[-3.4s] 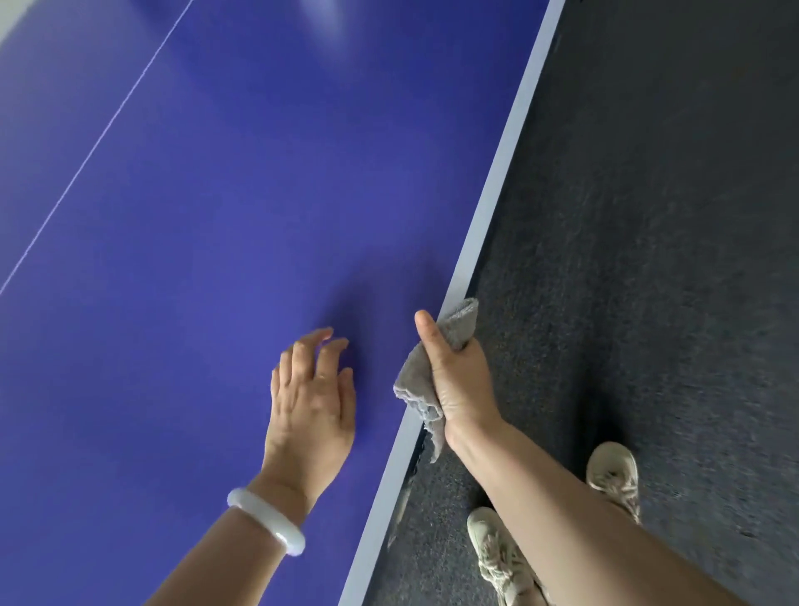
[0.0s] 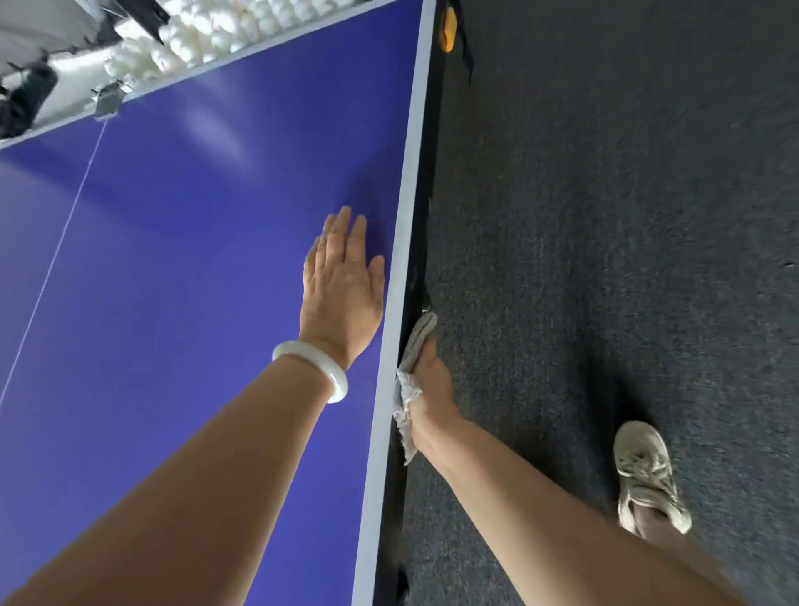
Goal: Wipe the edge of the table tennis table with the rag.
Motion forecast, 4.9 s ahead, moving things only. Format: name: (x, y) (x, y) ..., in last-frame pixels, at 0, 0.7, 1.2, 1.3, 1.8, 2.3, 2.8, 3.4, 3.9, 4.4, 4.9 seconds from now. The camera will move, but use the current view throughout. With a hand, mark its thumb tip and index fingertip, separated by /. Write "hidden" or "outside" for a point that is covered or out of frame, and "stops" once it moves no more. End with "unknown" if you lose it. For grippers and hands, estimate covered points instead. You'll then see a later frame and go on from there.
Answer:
grey cloth rag: (409, 381) (398, 336) (401, 315) (402, 308) (401, 267) (412, 168) (416, 144) (419, 81) (425, 60) (419, 106) (417, 113)
left hand: (371, 254)/(354, 215) (376, 238)/(374, 200) (381, 238)/(373, 200) (380, 238)/(374, 200) (382, 247)/(373, 202) (380, 234)/(380, 204) (374, 102)/(372, 70) (376, 106)/(373, 69) (377, 101)/(372, 71) (379, 99)/(372, 72) (378, 93)/(372, 69)
right hand: (422, 337)/(413, 342) (411, 303)/(425, 269) (410, 286)/(423, 245) (410, 276)/(421, 242) (413, 238)/(425, 211) (403, 159)/(436, 139) (403, 144)/(443, 113) (417, 59)/(436, 69) (420, 49)/(440, 36) (410, 96)/(443, 77) (409, 97)/(439, 89)

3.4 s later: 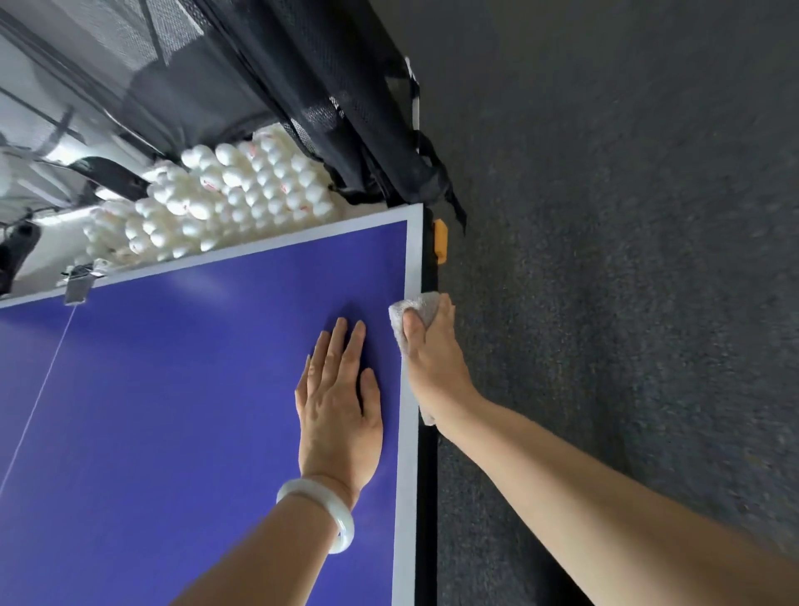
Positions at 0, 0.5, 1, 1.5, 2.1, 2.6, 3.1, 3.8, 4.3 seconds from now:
grey cloth rag: (412, 320) (417, 302) (413, 369) (412, 383) (419, 418) (415, 387) (412, 375) outside outside
left hand: (362, 369)/(356, 323) (362, 371)/(354, 323) (363, 371)/(354, 324) (361, 370)/(354, 323) (359, 368)/(353, 321) (362, 366)/(355, 322) (339, 416)/(352, 384) outside/(305, 584) outside/(306, 583)
right hand: (407, 308)/(431, 293) (410, 299)/(432, 267) (402, 365)/(441, 322) (401, 375)/(437, 338) (403, 382)/(424, 342) (404, 382)/(435, 345) (402, 374)/(434, 346) outside/(427, 583) outside

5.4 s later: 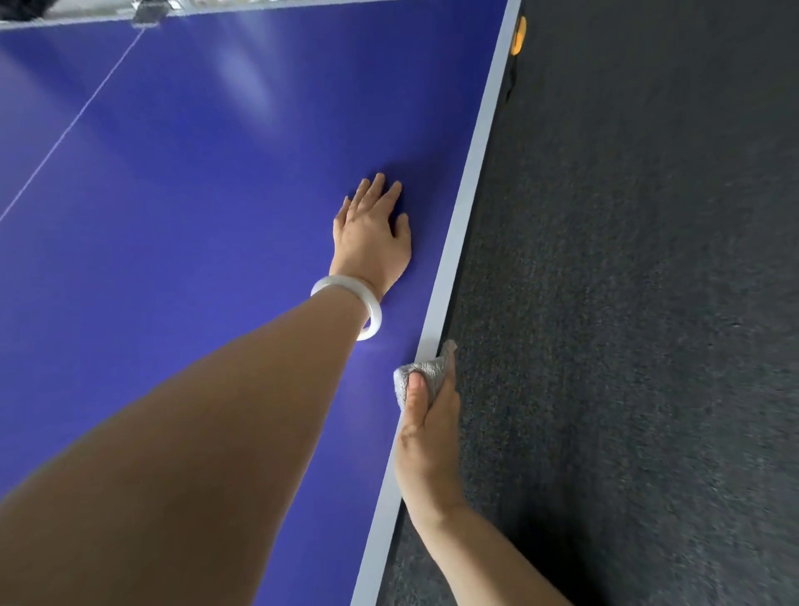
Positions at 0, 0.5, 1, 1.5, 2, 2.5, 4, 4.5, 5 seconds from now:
grey cloth rag: (421, 377) (420, 370) outside outside outside outside outside outside outside
left hand: (394, 212)/(392, 180) (322, 496)/(323, 437) (304, 557)/(299, 485) (301, 556)/(300, 483) (304, 558)/(300, 483) (303, 560)/(299, 484) outside outside outside
right hand: (412, 369)/(442, 341) (412, 372)/(447, 343) outside/(409, 546) outside/(387, 540) outside/(387, 568) outside/(403, 581) outside outside outside

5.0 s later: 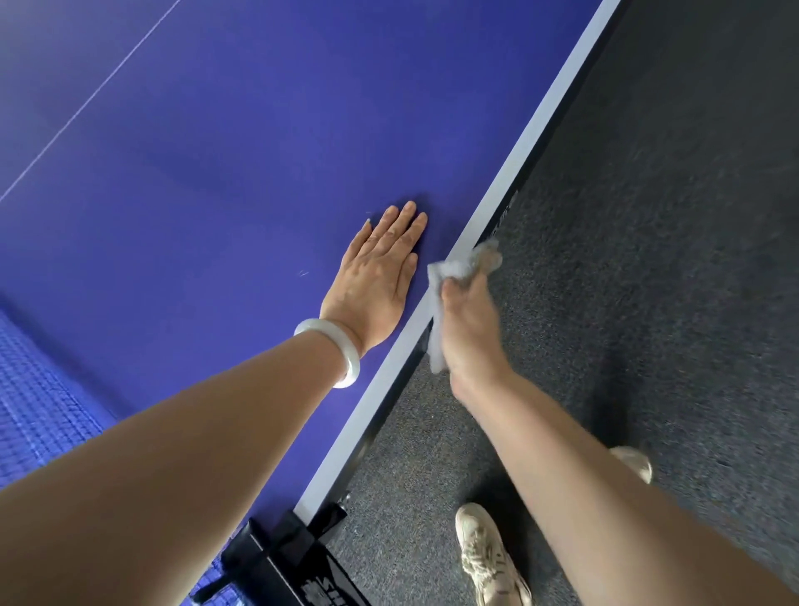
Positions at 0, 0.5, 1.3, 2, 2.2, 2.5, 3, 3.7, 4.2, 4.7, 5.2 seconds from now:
grey cloth rag: (446, 285) (382, 412) (393, 420) (513, 201) (454, 289) (485, 237) (493, 227) (605, 46) outside outside outside
left hand: (406, 251)/(417, 211) (406, 251)/(416, 211) (407, 251)/(418, 210) (408, 250)/(421, 212) (412, 253)/(423, 215) (412, 258)/(421, 221) (563, 54)/(583, 14) (592, 16)/outside outside outside outside
right hand: (452, 271)/(486, 239) (396, 409)/(376, 389) (410, 405)/(406, 371) (505, 210)/(500, 175) (457, 303)/(487, 255) (474, 261)/(506, 205) (471, 252)/(517, 195) (598, 56)/(624, 22) (631, 10)/outside outside outside

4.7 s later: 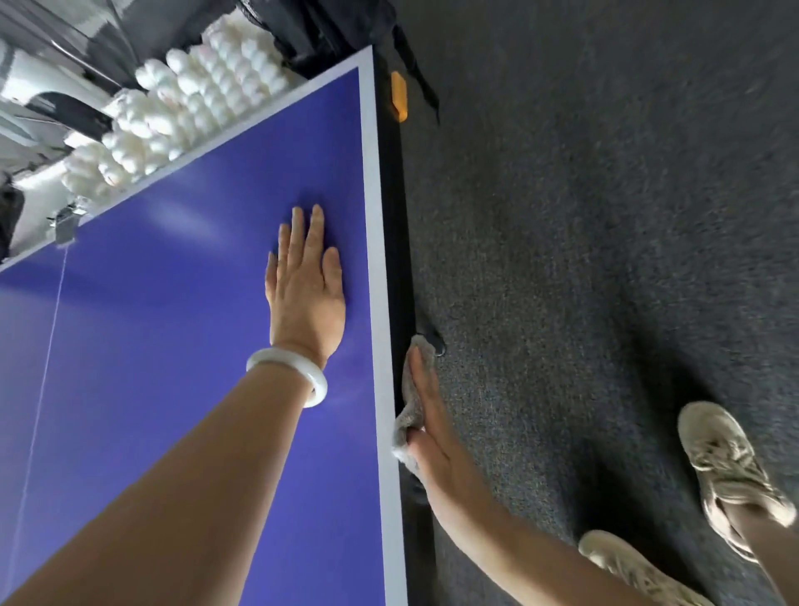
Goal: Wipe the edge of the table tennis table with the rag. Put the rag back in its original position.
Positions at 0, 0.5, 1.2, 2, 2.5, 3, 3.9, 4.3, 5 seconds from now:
grey cloth rag: (411, 410) (384, 161) (382, 217) (449, 415) (599, 92) hidden hidden outside outside
left hand: (323, 250)/(309, 210) (324, 250)/(311, 209) (325, 254)/(312, 213) (358, 305)/(361, 272) (344, 206)/(324, 191) unknown
right hand: (405, 429)/(409, 345) (370, 165)/(400, 139) (371, 203)/(406, 181) (455, 367)/(436, 345) outside unknown

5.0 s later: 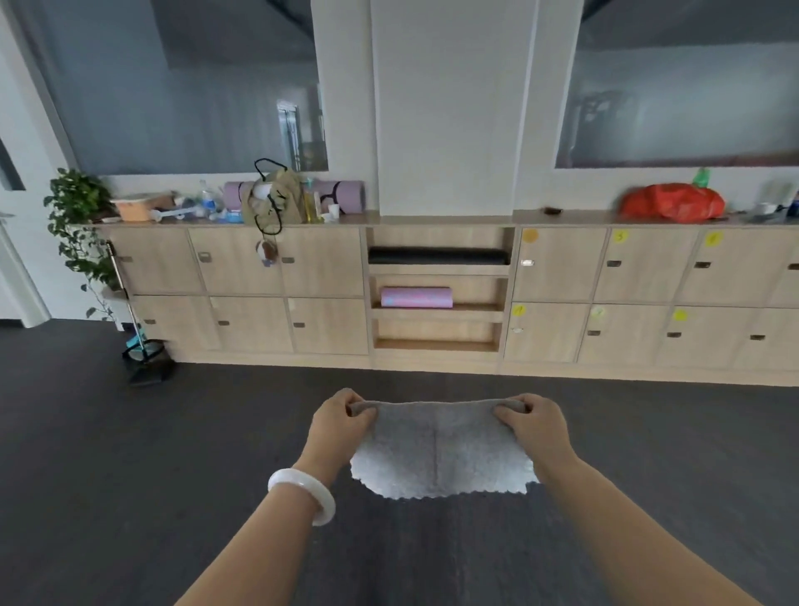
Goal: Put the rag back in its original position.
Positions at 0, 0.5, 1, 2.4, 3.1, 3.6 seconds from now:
grey cloth rag: (439, 447) (409, 317) (405, 261) (393, 214) stops
left hand: (369, 409)/(365, 414) (402, 297)/(401, 297) (396, 257)/(399, 250) (386, 210)/(383, 208) (392, 216)/(392, 210) (393, 219)/(394, 214)
right hand: (496, 410)/(496, 416) (412, 296)/(405, 296) (411, 256)/(407, 248) (400, 209)/(405, 210) (392, 217)/(396, 211) (395, 220)/(399, 215)

